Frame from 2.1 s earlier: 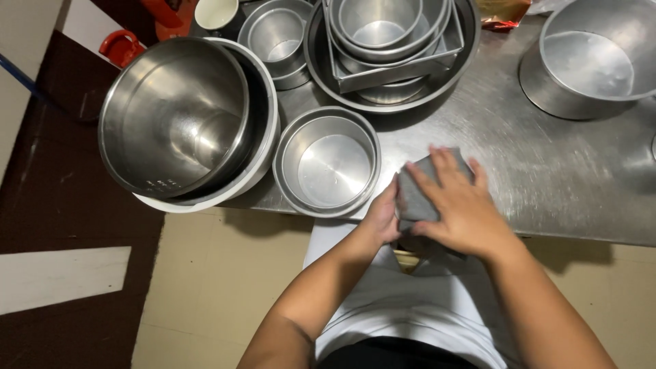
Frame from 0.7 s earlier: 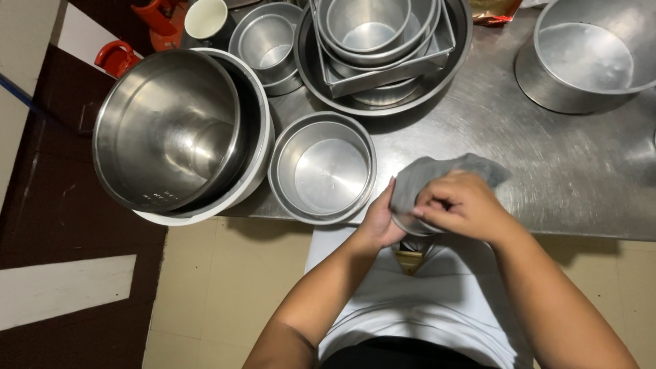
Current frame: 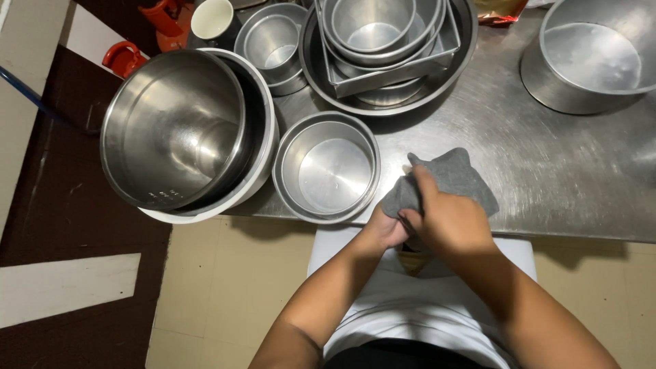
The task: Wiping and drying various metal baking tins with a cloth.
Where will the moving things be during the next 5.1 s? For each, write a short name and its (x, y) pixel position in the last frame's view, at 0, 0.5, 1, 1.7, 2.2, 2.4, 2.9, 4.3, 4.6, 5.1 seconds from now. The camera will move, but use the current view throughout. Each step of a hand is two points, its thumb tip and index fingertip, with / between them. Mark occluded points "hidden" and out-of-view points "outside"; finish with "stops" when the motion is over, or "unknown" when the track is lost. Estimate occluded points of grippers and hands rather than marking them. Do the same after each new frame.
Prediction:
grey cloth: (446, 184) (434, 180) (424, 187) (421, 187) (422, 200) (433, 192) (422, 208) (446, 203) (441, 205) (428, 195)
left hand: (403, 184)/(421, 183) (397, 177)/(423, 178) (403, 186)/(418, 187) (400, 183)/(421, 186) (399, 185)/(424, 184) (394, 181)/(422, 180) (401, 186)/(421, 186) (410, 192)/(428, 191) (403, 187)/(429, 197) (404, 183)/(427, 182)
right hand: (404, 214)/(419, 175) (434, 184)/(433, 158) (395, 254)/(396, 203) (409, 209)/(423, 168) (413, 159)/(427, 162) (437, 141)/(448, 159) (422, 191)/(418, 170) (385, 237)/(395, 224) (406, 261)/(400, 236) (409, 214)/(422, 165)

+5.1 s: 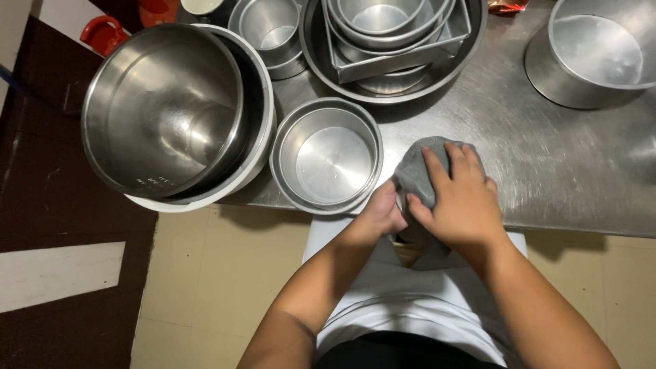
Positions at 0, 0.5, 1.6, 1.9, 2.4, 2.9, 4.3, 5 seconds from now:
grey cloth: (430, 179) (444, 184) (428, 196) (437, 181) (448, 183) (436, 189) (436, 192) (438, 198)
small round metal baking tin: hidden (437, 193) (425, 198) hidden hidden hidden (431, 193) (430, 202)
left hand: (403, 169)/(426, 168) (402, 170)/(424, 172) (383, 166)/(422, 170) (380, 163)/(425, 171) (390, 164)/(429, 178) (389, 165)/(426, 172) (390, 170)/(419, 177) (398, 169)/(431, 173)
right hand: (410, 198)/(426, 148) (391, 212)/(380, 199) (422, 166)/(431, 159) (389, 216)/(392, 188) (404, 224)/(403, 201) (410, 220)/(419, 164) (425, 228)/(439, 182) (404, 165)/(411, 161)

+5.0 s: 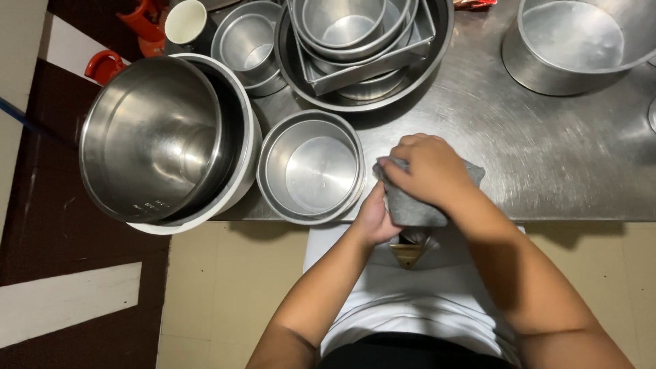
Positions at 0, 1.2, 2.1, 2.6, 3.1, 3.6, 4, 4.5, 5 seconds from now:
grey cloth: (422, 197) (403, 169) (422, 202) (407, 186) (404, 176) (406, 182) (408, 202) (405, 218) (440, 198)
small round metal baking tin: (420, 200) hidden (422, 190) (423, 181) (424, 181) (426, 182) (425, 187) (425, 192) (424, 197)
left hand: (384, 171)/(418, 171) (380, 165)/(414, 159) (370, 173)/(412, 174) (380, 167)/(410, 168) (377, 166)/(402, 167) (385, 169)/(410, 172) (395, 177)/(424, 178) (391, 176)/(418, 180) (388, 171)/(420, 181)
right hand: (384, 168)/(392, 163) (369, 202)/(370, 155) (405, 248)/(420, 193) (390, 218)/(411, 167) (388, 218)/(401, 154) (387, 213)/(415, 161) (376, 177)/(413, 152) (400, 188)/(400, 178) (368, 253)/(361, 231)

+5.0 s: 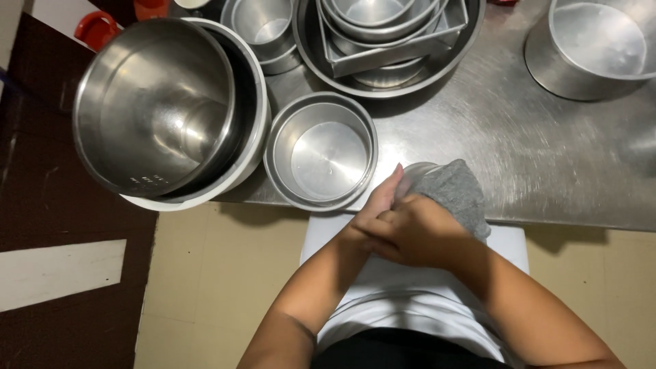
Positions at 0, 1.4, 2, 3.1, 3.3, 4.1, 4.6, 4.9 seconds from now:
grey cloth: (451, 195) (423, 204) (428, 195) (452, 199) (444, 200) (445, 176) (446, 184) (472, 193)
left hand: (395, 163)/(426, 176) (391, 158)/(419, 164) (396, 160)/(424, 165) (398, 164)/(429, 165) (409, 167)/(432, 167) (389, 166)/(415, 167) (399, 162)/(429, 166) (402, 168)/(431, 175)
right hand: (372, 244)/(366, 221) (405, 167)/(411, 161) (427, 153)/(440, 141) (419, 144)/(429, 153) (441, 141)/(446, 144) (377, 224)/(386, 219) (442, 148)/(446, 151) (477, 183)/(476, 165)

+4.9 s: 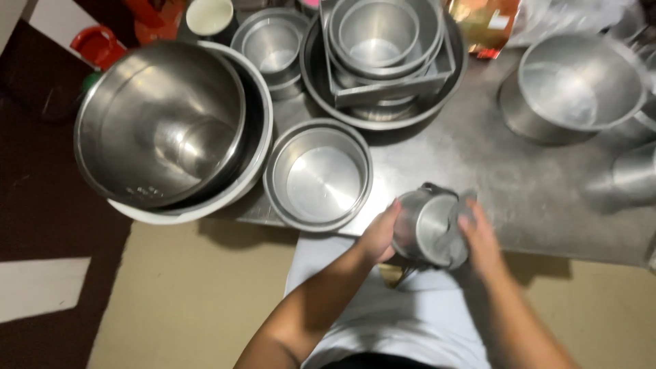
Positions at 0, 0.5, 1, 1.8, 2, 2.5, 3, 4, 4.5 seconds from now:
grey cloth: (457, 228) (445, 209) (435, 210) (439, 238) (441, 241) (440, 247) (439, 230) (417, 188) (413, 187)
small round metal baking tin: (428, 225) (416, 206) (416, 203) (416, 237) (418, 237) (425, 229) (424, 199) (422, 190) (438, 207)
left hand: (394, 200)/(420, 208) (390, 191)/(411, 191) (400, 190)/(417, 192) (435, 267)/(432, 258) (438, 270)/(431, 262) (447, 264)/(434, 252) (427, 229)/(426, 213) (429, 221)/(432, 205) (421, 239)/(419, 225)
right hand: (462, 219)/(461, 202) (412, 249)/(425, 215) (413, 230)/(428, 199) (405, 184)/(417, 195) (408, 181)/(418, 188) (420, 179)/(428, 165) (425, 178)/(421, 167) (393, 210)/(399, 168) (384, 164)/(381, 170)

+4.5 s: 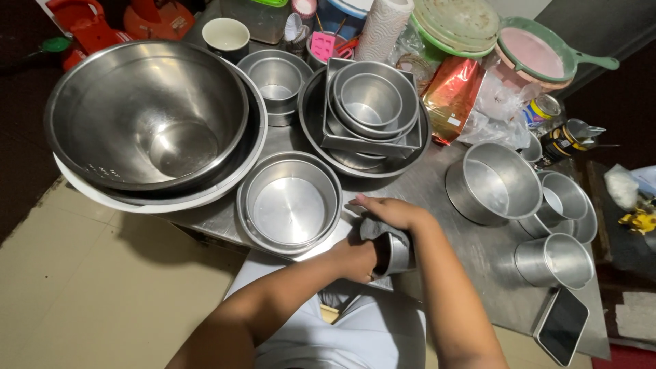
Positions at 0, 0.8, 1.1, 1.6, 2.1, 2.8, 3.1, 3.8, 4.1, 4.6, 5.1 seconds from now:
grey cloth: (375, 225) (373, 228) (378, 249) (366, 247) (374, 249) (357, 237) (352, 225) (378, 226) (383, 229) (368, 242) (348, 226)
small round metal baking tin: (390, 250) (381, 242) (376, 219) (370, 215) (388, 271) (384, 264) (374, 255) (365, 233) (366, 223) (371, 252) (366, 252)
left hand: (370, 276)/(370, 263) (383, 273)/(381, 259) (379, 240)/(380, 239) (377, 254)/(383, 235) (379, 303)/(375, 288) (384, 268)/(387, 265) (380, 265)/(380, 261) (388, 255)/(395, 237) (388, 246)/(394, 231) (369, 254)/(379, 241) (366, 260)/(372, 254)
right hand: (358, 197)/(351, 205) (381, 203)/(381, 190) (359, 257)/(386, 222) (382, 232)/(385, 206) (368, 219)/(373, 227) (350, 226)/(358, 228) (347, 206)/(360, 214) (378, 239)/(378, 217) (367, 242)/(379, 219) (342, 207)/(357, 214) (334, 206)/(351, 215)

